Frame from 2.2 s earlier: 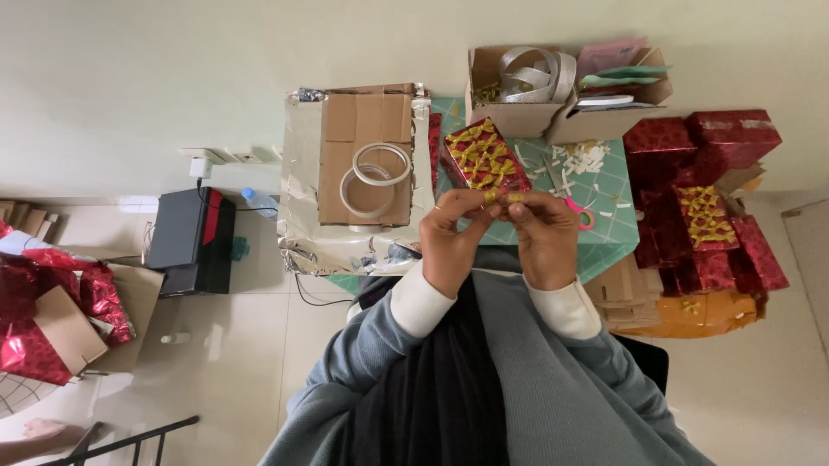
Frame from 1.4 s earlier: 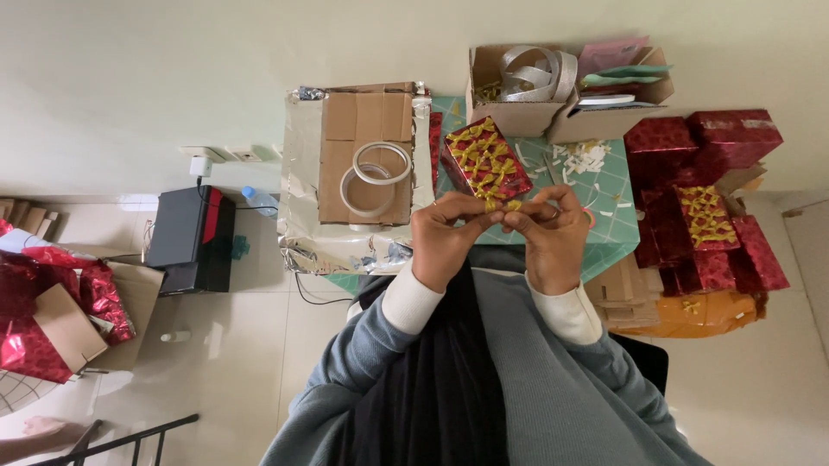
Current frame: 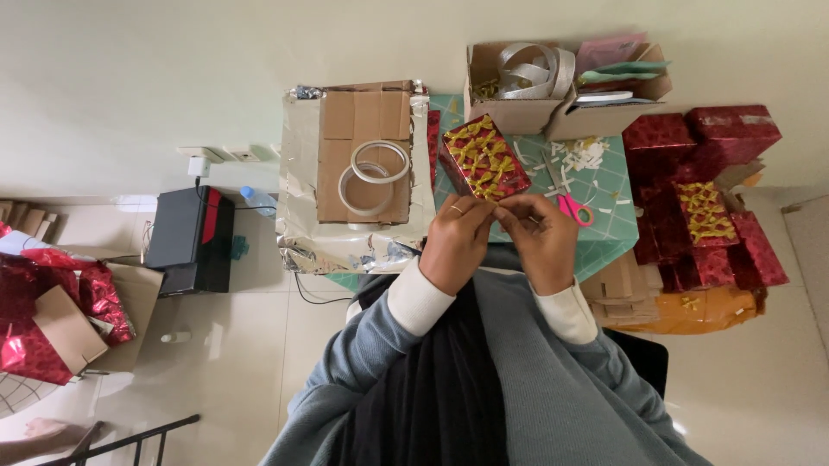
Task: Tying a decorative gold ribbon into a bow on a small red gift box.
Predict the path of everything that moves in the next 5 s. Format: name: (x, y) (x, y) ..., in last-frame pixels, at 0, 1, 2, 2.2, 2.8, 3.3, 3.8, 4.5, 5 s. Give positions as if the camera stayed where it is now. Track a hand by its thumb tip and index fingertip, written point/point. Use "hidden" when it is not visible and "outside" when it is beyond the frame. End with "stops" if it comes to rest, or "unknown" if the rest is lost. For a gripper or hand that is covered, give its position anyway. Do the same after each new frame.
small gold ribbon bow: (494, 201) (509, 201) (502, 201) (505, 201) (505, 211) (506, 209) (500, 217) (500, 222) (498, 233)
left hand: (487, 215)/(493, 203) (497, 209)/(473, 198) (490, 212)/(477, 209) (495, 214)/(481, 212) (504, 223)/(498, 207) (502, 219)/(476, 208) (491, 221)/(473, 207) (498, 227)/(470, 216) (497, 230)/(477, 214)
right hand: (499, 212)/(504, 204) (516, 213)/(523, 194) (514, 208)/(518, 196) (513, 209)/(524, 193) (514, 213)/(514, 206) (517, 214)/(514, 205) (511, 216)/(512, 217) (507, 226)/(513, 219) (506, 232)/(516, 227)

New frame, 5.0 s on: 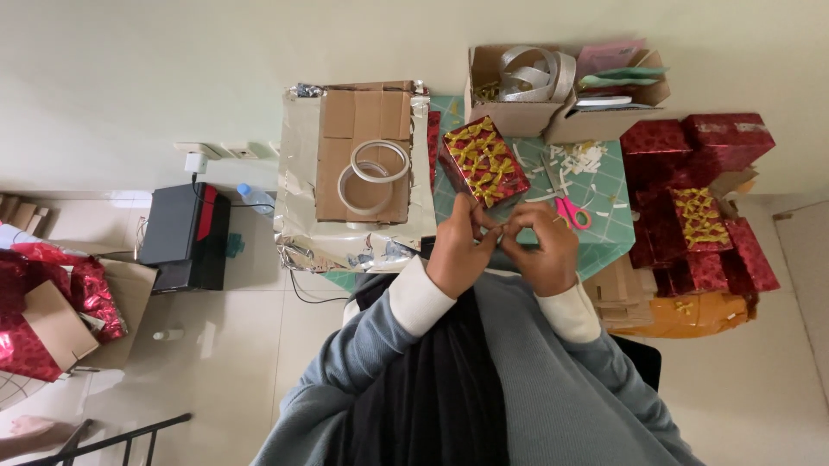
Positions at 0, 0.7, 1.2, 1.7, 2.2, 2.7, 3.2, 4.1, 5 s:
small gold ribbon bow: (499, 233) (498, 233) (501, 233) (507, 232) (519, 226) (544, 224) (530, 228) (513, 228) (505, 219)
left hand: (497, 231)/(478, 214) (482, 224)/(473, 209) (490, 228)/(473, 218) (495, 221)/(475, 219) (501, 232)/(486, 233) (503, 233)/(508, 209) (509, 237)/(512, 223) (512, 239)/(513, 220) (500, 221)/(497, 216)
right hand: (506, 233)/(517, 227) (507, 232)/(512, 226) (514, 239)/(521, 227) (514, 237)/(522, 233) (514, 238)/(517, 223) (536, 238)/(541, 223) (524, 237)/(529, 221) (518, 238)/(523, 230) (506, 240)/(509, 236)

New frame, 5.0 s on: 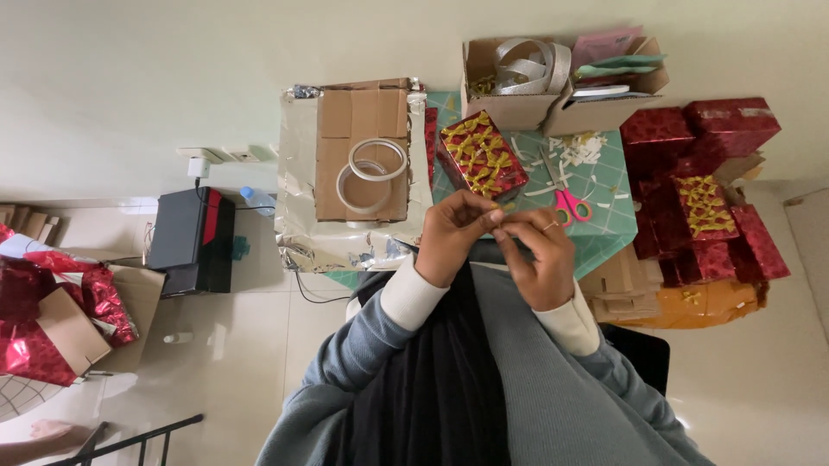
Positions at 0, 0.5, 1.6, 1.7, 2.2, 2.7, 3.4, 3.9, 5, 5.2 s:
small gold ribbon bow: (500, 215) (503, 218) (496, 241) (497, 244) (499, 236) (499, 232) stops
left hand: (496, 216)/(492, 211) (493, 225)/(489, 207) (498, 233)/(495, 219) (496, 236)/(490, 223) (491, 226)/(470, 220) (492, 238)/(481, 221) (499, 236)/(494, 229) (496, 242)/(492, 231) (504, 245)/(499, 214) (501, 236)/(500, 221)
right hand: (501, 235)/(504, 232) (517, 226)/(512, 214) (512, 237)/(514, 229) (513, 237)/(514, 230) (522, 229)/(511, 225) (511, 222)/(511, 214) (509, 229)/(525, 214) (513, 235)/(519, 217) (518, 226)/(518, 216) (515, 227)/(513, 215)

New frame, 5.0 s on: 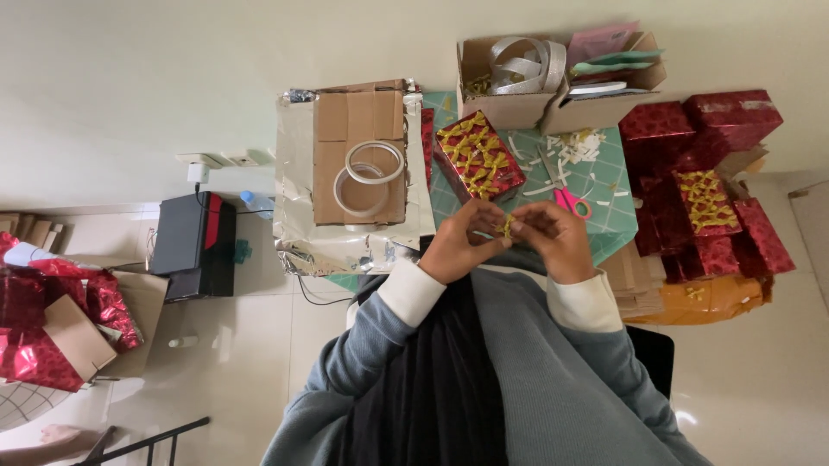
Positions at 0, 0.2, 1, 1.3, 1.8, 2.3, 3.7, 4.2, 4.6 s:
small gold ribbon bow: (505, 228) (503, 228) (503, 177) (504, 176) (501, 178) (506, 177) (503, 182) stops
left hand: (503, 244)/(498, 213) (501, 235)/(500, 220) (501, 194)/(496, 173) (496, 193)/(499, 174) (503, 194)/(497, 175) (492, 196)/(499, 179) (494, 190)/(492, 184) (468, 204)/(472, 194) (421, 249)/(436, 237)
right hand: (518, 225)/(518, 214) (515, 226)/(512, 214) (511, 179)/(510, 168) (511, 180)/(509, 165) (509, 184)/(507, 173) (513, 181)/(511, 173) (518, 191)/(509, 180) (536, 192)/(525, 180) (539, 195)/(534, 180)

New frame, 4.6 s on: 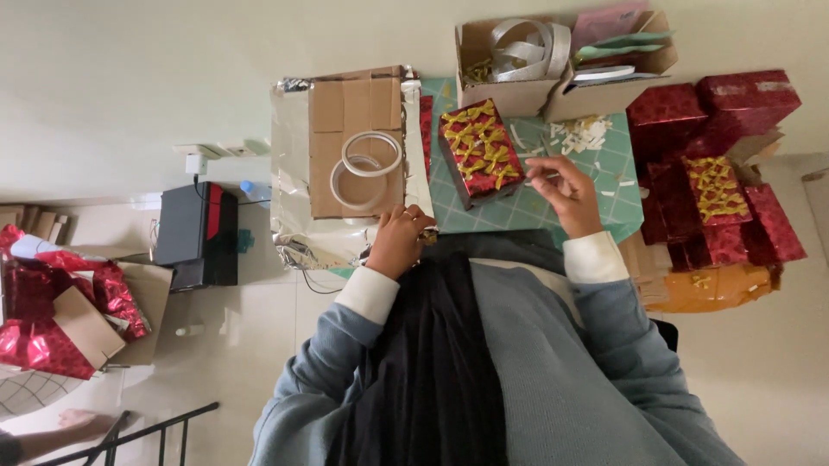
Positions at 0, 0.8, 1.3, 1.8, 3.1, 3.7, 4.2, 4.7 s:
small red gift box decorated with gold bows: (481, 151) (481, 151) (481, 151) (481, 151) (471, 150) (472, 163) stops
small gold ribbon bow: (429, 237) (469, 223) (483, 228) (472, 191) (467, 182) hidden hidden hidden
left hand: (417, 239)/(433, 227) (465, 221)/(461, 209) (478, 231)/(468, 213) (457, 194)/(461, 183) (463, 215)/(475, 183) (455, 208)/(461, 183) (471, 161)/(477, 148) (470, 160)/(475, 155)
right hand: (536, 182)/(531, 167) (477, 225)/(469, 202) (486, 227)/(489, 218) (480, 187)/(482, 176) (492, 179)/(509, 163) (500, 184)/(513, 176) (500, 162)/(489, 149) (495, 160)/(495, 152)

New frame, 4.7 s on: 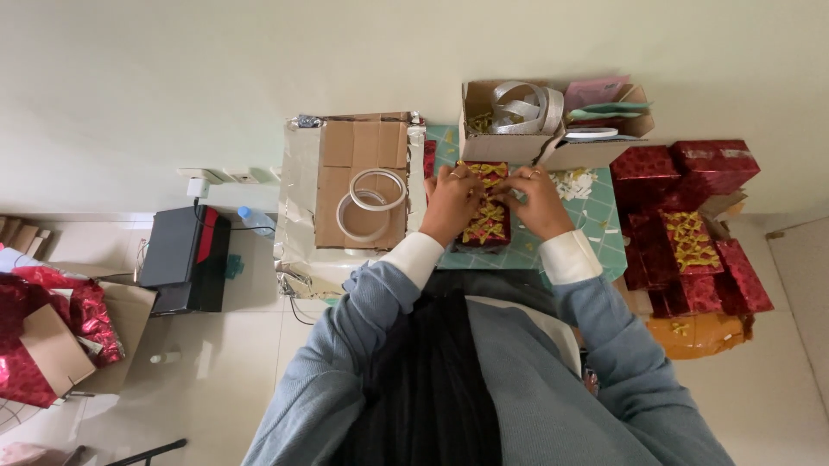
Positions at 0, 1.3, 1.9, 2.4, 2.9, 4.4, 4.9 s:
left hand: (477, 196)/(482, 191) (472, 200)/(479, 187) (476, 195)/(471, 162) (477, 193)/(472, 162) (472, 192)/(460, 160) (458, 219)/(445, 195) (465, 223)/(446, 196)
right hand: (500, 197)/(500, 189) (508, 188)/(512, 179) (483, 189)/(483, 165) (487, 188)/(488, 163) (487, 191)/(497, 159) (514, 214)/(508, 196) (490, 218)/(496, 203)

